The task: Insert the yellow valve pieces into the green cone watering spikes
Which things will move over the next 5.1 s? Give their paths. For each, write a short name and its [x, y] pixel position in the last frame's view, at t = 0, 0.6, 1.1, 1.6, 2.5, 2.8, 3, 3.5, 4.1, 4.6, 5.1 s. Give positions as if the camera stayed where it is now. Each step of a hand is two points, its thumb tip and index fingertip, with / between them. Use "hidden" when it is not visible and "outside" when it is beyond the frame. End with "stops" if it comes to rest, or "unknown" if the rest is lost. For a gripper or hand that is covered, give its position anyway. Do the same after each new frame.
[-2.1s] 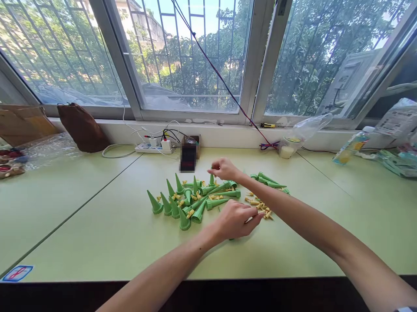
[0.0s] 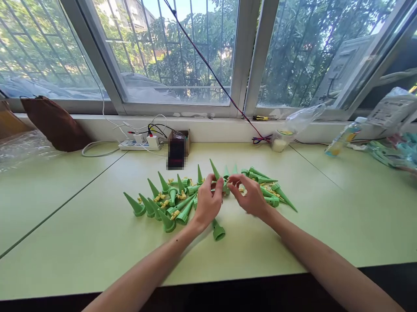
green cone watering spike: [218, 178] [222, 178] [224, 180] [225, 180] [220, 181] [222, 181] [223, 179] stops
small yellow valve piece: hidden hidden hidden [239, 196] [233, 180] stops
left hand: [225, 178]/[222, 185] [229, 181]/[225, 186] [231, 183]/[227, 187] [231, 184]/[227, 188] [223, 175]/[227, 181] [224, 176]/[228, 179] [228, 179]/[227, 178] [233, 185]/[232, 180] [236, 186]/[228, 181] [237, 189]/[228, 185] [236, 190]/[228, 185]
right hand: [230, 186]/[228, 182] [237, 183]/[237, 186] [234, 194]/[242, 195] [242, 199]/[246, 199] [235, 181]/[235, 184] [236, 181]/[235, 182] [237, 180]/[236, 182] [236, 181]/[236, 181] stops

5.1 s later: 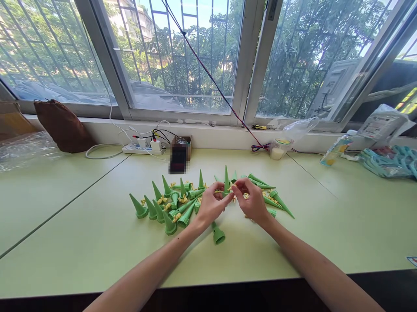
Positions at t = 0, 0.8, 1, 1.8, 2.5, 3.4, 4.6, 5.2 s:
green cone watering spike: [227, 183] [226, 184] [225, 186] [226, 185] [227, 186] [227, 187] [230, 191] [230, 193]
left hand: [236, 195]/[228, 190] [233, 192]/[226, 190] [233, 193]/[226, 190] [229, 192]/[227, 187] [229, 193]/[228, 188] [229, 194]/[228, 188] [231, 187]/[229, 188] [229, 196]/[232, 194]
right hand: [234, 187]/[235, 188] [235, 185]/[237, 187] [235, 185]/[237, 188] [233, 186]/[237, 195] [233, 185]/[237, 197] [233, 187]/[236, 195] [237, 186]/[239, 195] [235, 185]/[239, 197]

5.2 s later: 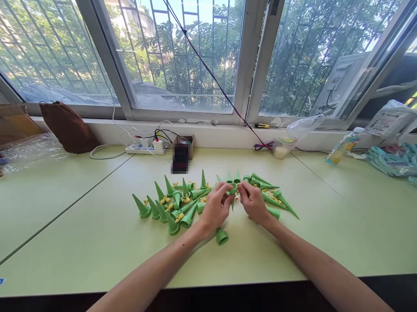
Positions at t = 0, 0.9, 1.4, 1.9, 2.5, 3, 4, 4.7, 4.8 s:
left hand: [232, 196]/[235, 194] [229, 182]/[231, 195] [237, 192]/[235, 183] [236, 197]/[234, 178] [235, 192]/[239, 186] [236, 187]/[233, 192] [236, 196]/[233, 187] [229, 182]/[234, 207] [229, 182]/[235, 206]

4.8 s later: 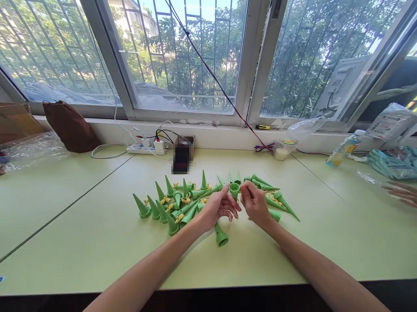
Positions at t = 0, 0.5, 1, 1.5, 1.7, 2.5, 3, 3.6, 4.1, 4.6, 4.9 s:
left hand: [229, 183]/[235, 207] [237, 192]/[236, 199] [242, 200]/[238, 192] [240, 202]/[240, 189] [238, 201]/[241, 185] [237, 196]/[232, 204] [240, 195]/[234, 203] stops

